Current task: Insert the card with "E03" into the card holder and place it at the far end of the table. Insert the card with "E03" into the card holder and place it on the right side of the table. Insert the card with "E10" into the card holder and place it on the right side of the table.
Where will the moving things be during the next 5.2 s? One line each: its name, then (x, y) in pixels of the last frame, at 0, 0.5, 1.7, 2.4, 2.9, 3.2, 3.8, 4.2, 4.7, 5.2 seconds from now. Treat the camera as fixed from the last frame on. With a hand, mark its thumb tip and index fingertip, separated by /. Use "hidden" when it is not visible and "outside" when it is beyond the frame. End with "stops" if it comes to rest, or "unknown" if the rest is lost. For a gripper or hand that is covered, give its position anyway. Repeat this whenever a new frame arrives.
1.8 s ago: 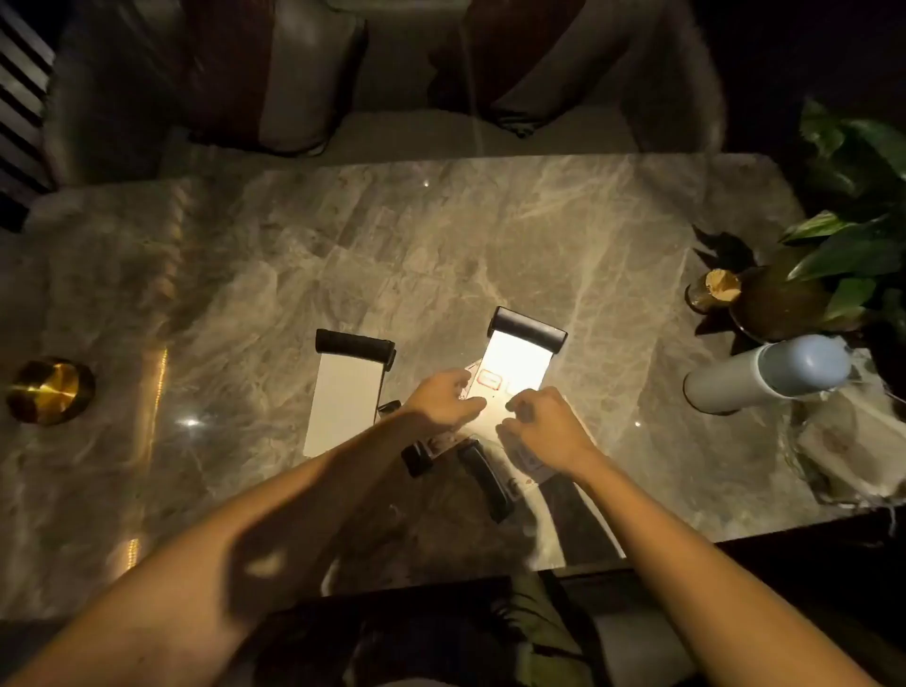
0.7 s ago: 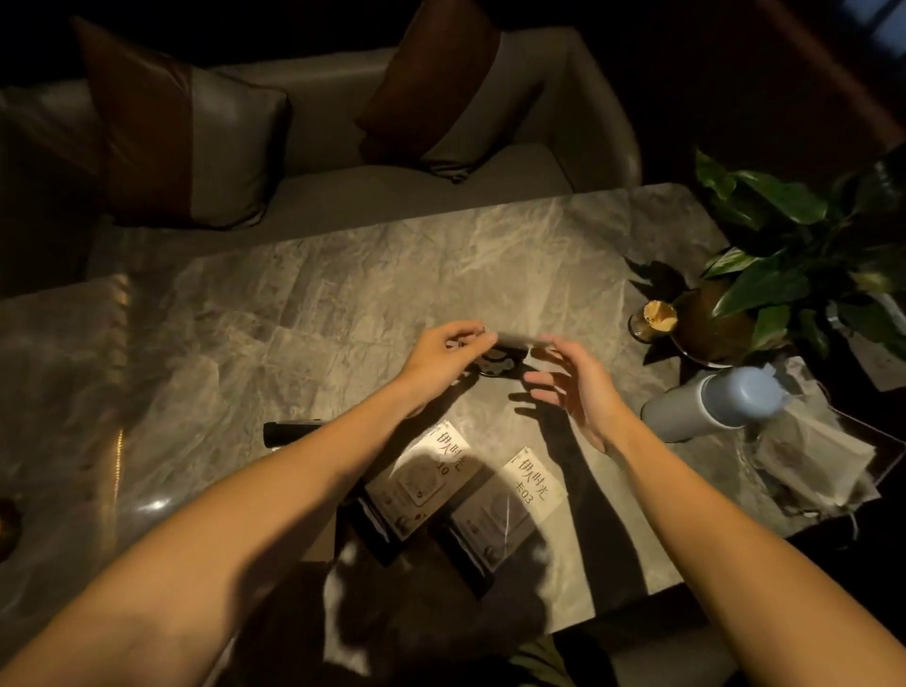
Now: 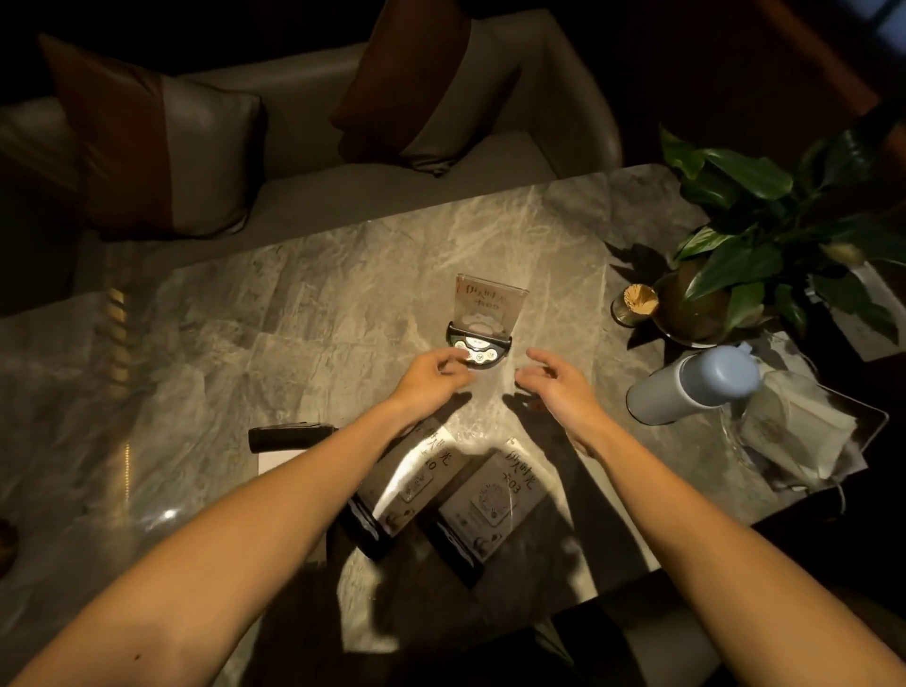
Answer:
acrylic card holder with black base, card 03: (486, 510) (486, 510) (548, 396) (551, 405) stops
acrylic card holder with black base, card 10: (405, 486) (405, 486) (405, 486) (412, 481) (411, 461) (440, 406) (446, 416) stops
acrylic card holder with black base, card 02: (290, 470) (290, 470) (290, 470) (290, 470) (290, 470) (290, 470) (290, 470) (304, 482) (302, 484) (316, 454)
left hand: (471, 380)/(464, 357) (485, 492)/(477, 465) (525, 396)/(525, 386) (418, 451)/(404, 421) (384, 451)/(389, 447) (411, 406)/(408, 398) (405, 416)/(400, 407) (296, 453)/(278, 444) (268, 519)/(262, 513) (274, 478)/(270, 459)
right hand: (516, 379)/(525, 355) (534, 525)/(537, 525) (583, 404)/(583, 397) (464, 498)/(467, 490) (415, 480)/(418, 469) (467, 423)/(463, 413) (464, 435)/(472, 426) (369, 483)/(374, 456) (300, 529)/(306, 481) (345, 482)/(329, 459)

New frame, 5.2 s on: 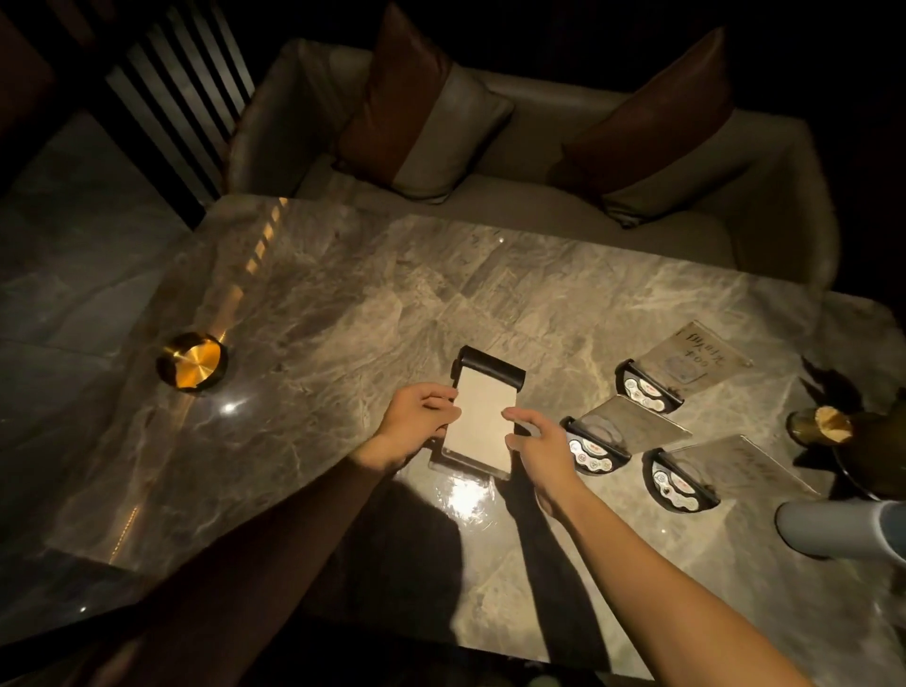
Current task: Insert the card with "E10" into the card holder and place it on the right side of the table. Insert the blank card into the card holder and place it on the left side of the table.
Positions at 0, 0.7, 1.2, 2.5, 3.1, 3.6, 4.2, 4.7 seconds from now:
acrylic card holder with black base, card 03: (718, 475) (718, 475) (718, 475) (718, 475) (756, 483) (831, 415) (902, 343) outside
acrylic card holder with black base, card 02: (481, 412) (506, 360) (508, 353) stops
left hand: (457, 413)/(455, 396) (479, 320)/(490, 332) (495, 323)/(486, 311) (763, 475)/(768, 422) (754, 461)/(754, 430) (841, 411)/(831, 400) outside outside
right hand: (514, 447)/(505, 421) (555, 347)/(534, 350) (544, 346)/(556, 323) (788, 497)/(786, 465) (839, 461)/(826, 456) outside outside outside

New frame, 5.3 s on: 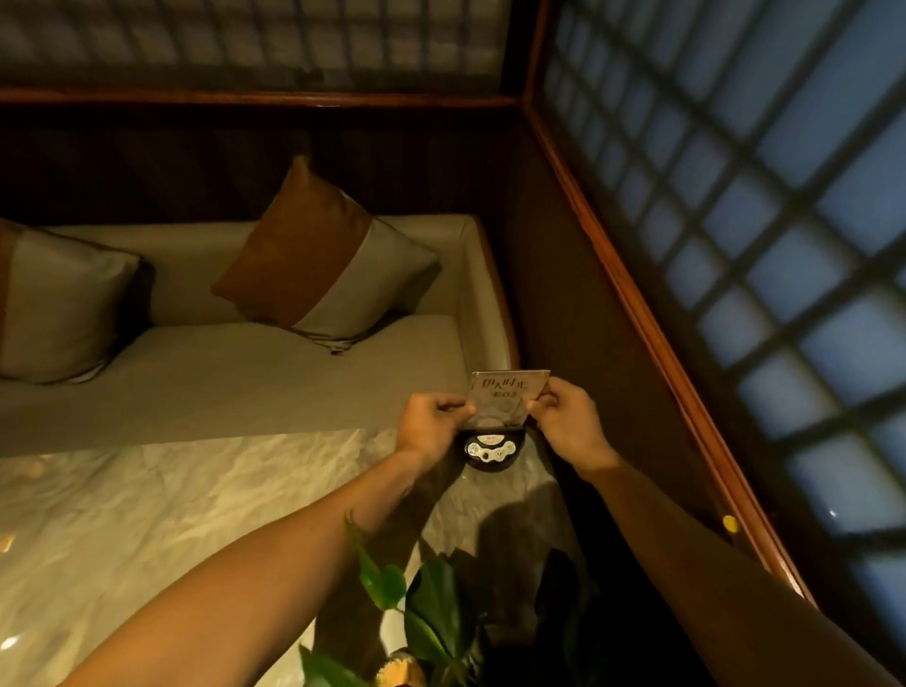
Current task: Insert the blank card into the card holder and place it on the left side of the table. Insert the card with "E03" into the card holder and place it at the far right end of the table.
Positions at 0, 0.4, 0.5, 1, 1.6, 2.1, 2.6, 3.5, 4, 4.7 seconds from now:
acrylic card holder with black base, card 09: outside outside outside outside outside outside (123, 686) (379, 430) (402, 427) (402, 427)
left hand: (467, 414)/(463, 407) (466, 421)/(465, 416) (467, 422)/(465, 415) (433, 426)/(419, 400) outside/(46, 565) outside/(12, 667) (23, 686)/(29, 679) (343, 413)/(340, 408) (371, 414)/(370, 407) (173, 500)/(189, 444)
right hand: (535, 406)/(525, 394) (533, 417)/(525, 410) (534, 418)/(523, 411) (528, 413)/(528, 398) (147, 577)/(191, 497) outside outside/(89, 686) (404, 405)/(402, 403) (433, 416)/(428, 413) (279, 444)/(321, 391)

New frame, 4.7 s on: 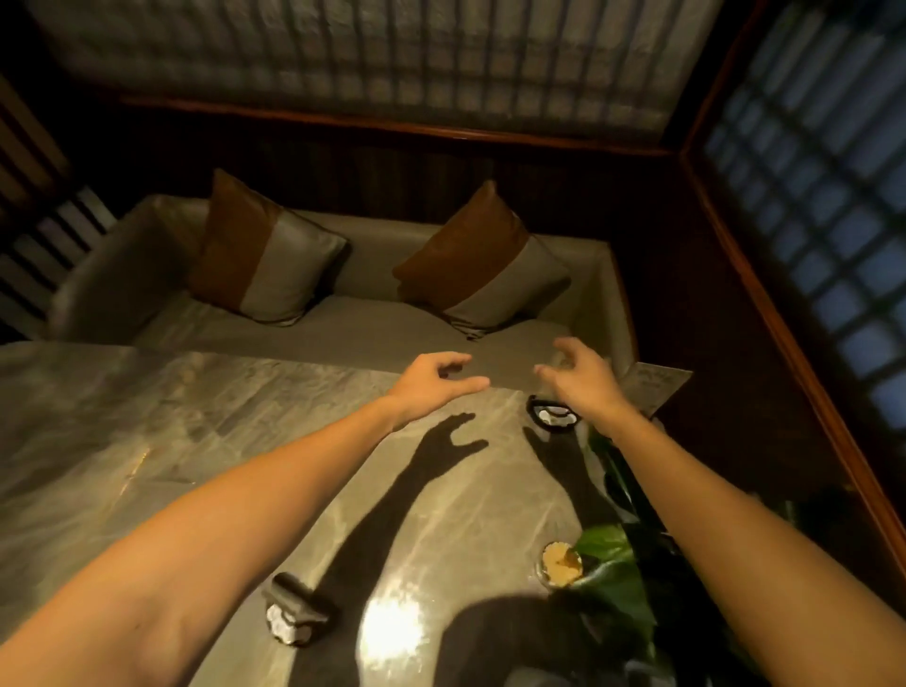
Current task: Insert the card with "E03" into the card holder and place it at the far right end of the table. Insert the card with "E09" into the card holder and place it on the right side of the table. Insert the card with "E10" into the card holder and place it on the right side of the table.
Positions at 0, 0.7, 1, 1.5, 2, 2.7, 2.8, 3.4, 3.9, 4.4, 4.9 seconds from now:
acrylic card holder with black base, card 10: (293, 606) (293, 606) (282, 604) (322, 559) (443, 418) (491, 383) stops
acrylic card holder with black base, card 02: (196, 510) (196, 510) (196, 510) (196, 510) (196, 510) (196, 510) (196, 510) (196, 510) (197, 506) (239, 475) (363, 398)
left hand: (489, 380)/(473, 357) (264, 530)/(273, 522) (238, 556)/(246, 575) (293, 541)/(302, 530) (421, 400)/(416, 398) (472, 377)/(469, 373) (474, 379)/(469, 375) (320, 358)/(318, 353) (120, 479)/(133, 467) (190, 453)/(199, 446) (336, 374)/(337, 376)
right hand: (536, 365)/(554, 340) (291, 607)/(310, 539) (298, 650)/(303, 607) (347, 556)/(337, 551) (468, 410)/(464, 408) (514, 381)/(509, 375) (514, 387)/(510, 377) (384, 412)/(407, 383) (185, 520)/(193, 487) (241, 456)/(237, 448) (379, 374)/(376, 372)

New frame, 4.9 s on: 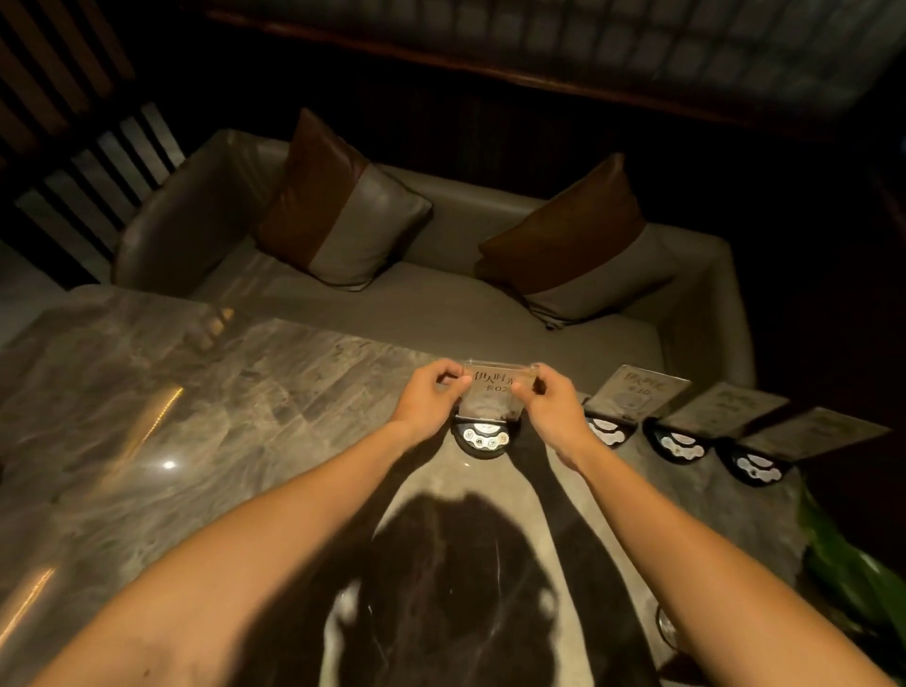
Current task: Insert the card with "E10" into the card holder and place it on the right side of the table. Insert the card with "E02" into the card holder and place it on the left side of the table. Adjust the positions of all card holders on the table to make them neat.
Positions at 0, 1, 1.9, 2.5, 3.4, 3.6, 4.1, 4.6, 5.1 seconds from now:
acrylic card holder with black base, card 09: (706, 419) (706, 419) (727, 429) (742, 429) (748, 431) stops
acrylic card holder with black base, card 03: (793, 442) (793, 442) (799, 447) (821, 449) (834, 451) (837, 452) (844, 452) (847, 444) (847, 444)
acrylic card holder with black base, card 02: (488, 405) (542, 385) stops
left hand: (470, 378)/(471, 381) (638, 326)/(619, 304) (767, 407)/(766, 405) (780, 409)/(781, 406) (781, 408)/(786, 408) (782, 409)/(785, 405) (780, 410)/(785, 403) (772, 398)/(759, 367) (646, 376)/(633, 335)
right hand: (521, 385)/(515, 381) (695, 354)/(681, 334) (876, 439)/(858, 430) (894, 436)/(872, 435) (893, 437)/(871, 432) (893, 437)/(870, 432) (892, 440)/(869, 433) (885, 434)/(882, 394) (694, 387)/(691, 338)

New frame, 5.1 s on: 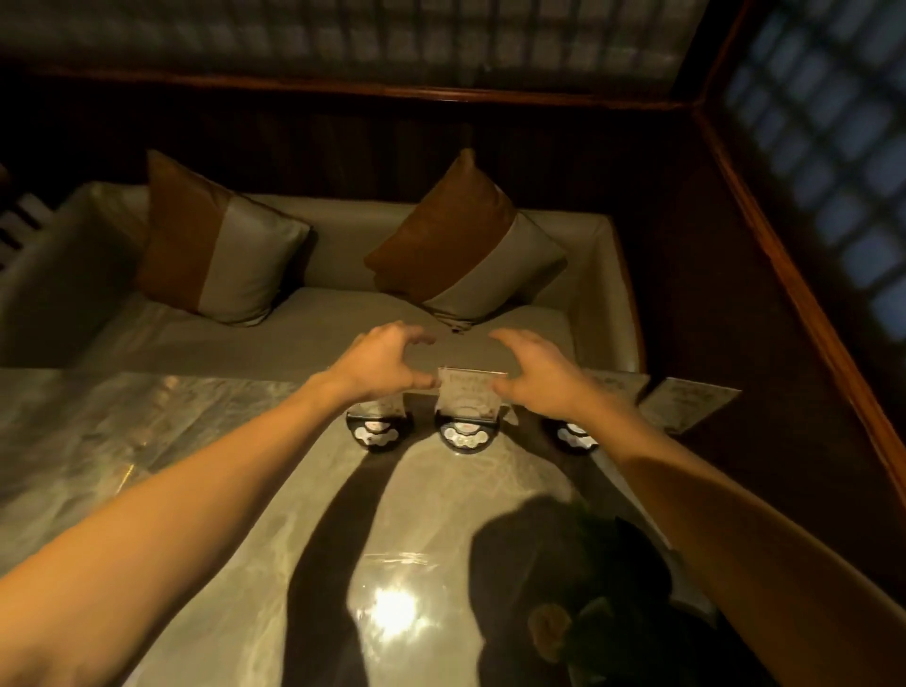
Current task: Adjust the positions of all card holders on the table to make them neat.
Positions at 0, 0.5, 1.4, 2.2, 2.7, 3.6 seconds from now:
acrylic card holder with black base, card 10: (469, 408) (454, 407) (511, 393) stops
acrylic card holder with black base, card 02: (377, 414) (370, 407) (446, 388) stops
left hand: (439, 378)/(434, 337) (367, 380)/(378, 365) (445, 361)/(456, 350) (442, 358)/(453, 348) (443, 364)/(451, 352) (450, 361)/(456, 347)
right hand: (492, 381)/(492, 330) (476, 382)/(463, 377) (535, 366)/(520, 362) (531, 364)/(517, 361) (527, 369)/(515, 367) (528, 371)/(512, 359)

